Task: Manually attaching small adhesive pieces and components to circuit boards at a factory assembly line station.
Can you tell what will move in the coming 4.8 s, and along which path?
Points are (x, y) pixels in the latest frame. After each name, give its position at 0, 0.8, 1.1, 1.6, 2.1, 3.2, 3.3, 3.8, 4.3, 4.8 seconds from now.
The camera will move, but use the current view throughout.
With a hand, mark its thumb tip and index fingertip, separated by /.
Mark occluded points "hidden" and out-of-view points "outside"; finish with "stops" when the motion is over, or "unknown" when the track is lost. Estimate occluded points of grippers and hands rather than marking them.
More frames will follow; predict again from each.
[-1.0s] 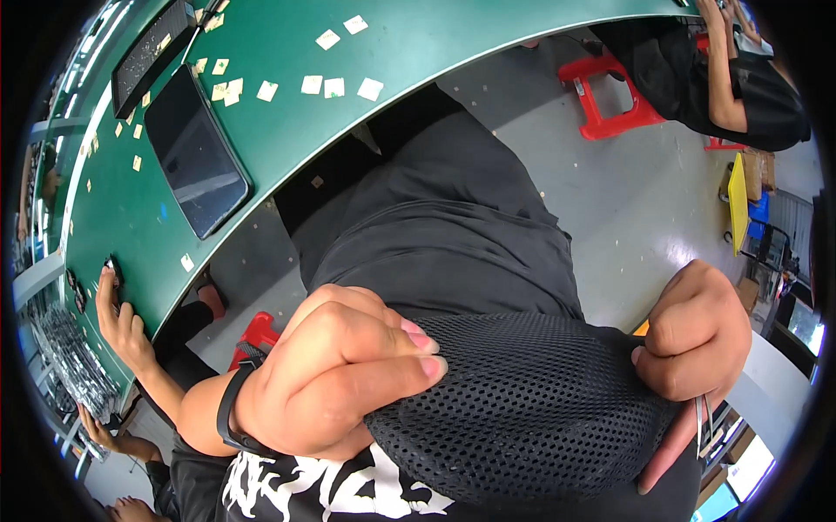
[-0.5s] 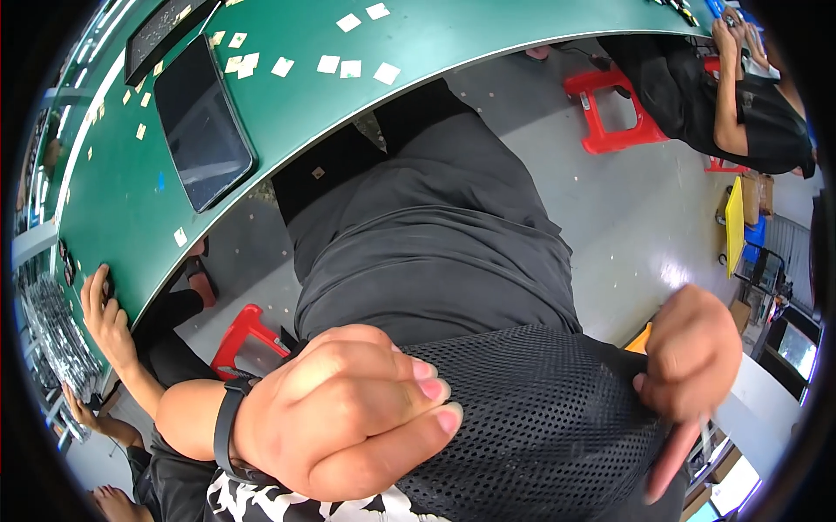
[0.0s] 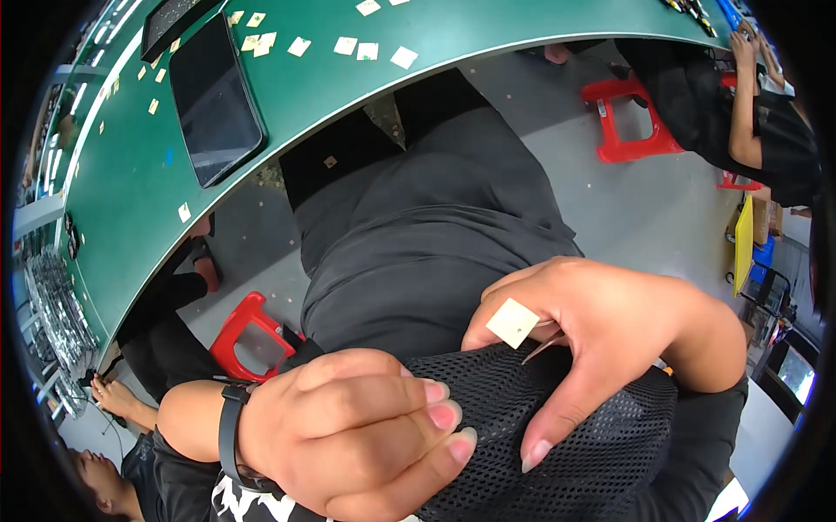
metal tweezers: (542, 346) (501, 354) (578, 288) (593, 297) hidden hidden hidden hidden hidden (377, 13)
small cream adhesive square: (512, 322) (453, 338) (554, 263) (579, 273) (650, 176) outside outside outside outside outside
small circuit board with battery: hidden hidden hidden hidden hidden hidden hidden hidden (240, 13) (277, 23)
left hand: (425, 431)/(455, 447) (405, 443)/(429, 469) (396, 424)/(417, 443) (402, 424)/(425, 441) (471, 320)/(515, 182) (285, 140)/(225, 76) (278, 145)/(231, 83) (242, 144)/(192, 116) (196, 28)/outside (286, 40)/outside
right hand: (532, 449)/(480, 354) (498, 460)/(482, 361) (546, 366)/(521, 342) (548, 355)/(526, 337) (621, 199)/(603, 212) outside/(501, 14) outside/(514, 15) outside (321, 10)/outside (404, 25)/(391, 12)

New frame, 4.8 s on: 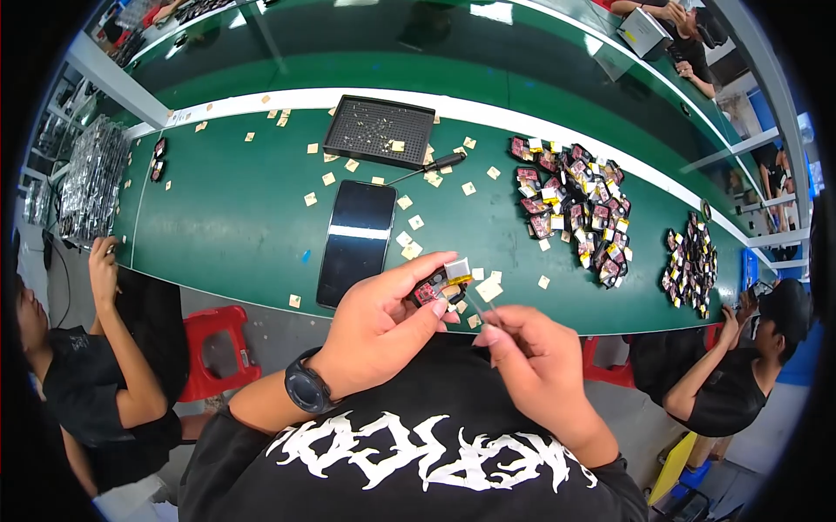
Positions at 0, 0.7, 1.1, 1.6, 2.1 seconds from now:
metal tweezers: (483, 317) (487, 327) (536, 324) (499, 307) hidden
small cream adhesive square: (489, 290) (493, 293) (549, 298) (509, 271) (505, 278)
small circuit board with battery: (440, 283) (445, 298) (441, 307) (435, 312) (440, 303)
left hand: (441, 308)/(450, 258) (432, 316)/(455, 275) (434, 323)/(457, 288) (423, 324)/(444, 295) (425, 315)/(443, 284)
right hand: (489, 336)/(489, 321) (472, 338)/(491, 333) (509, 344)/(516, 314) (458, 315)/(459, 308) (452, 312)/(454, 305)

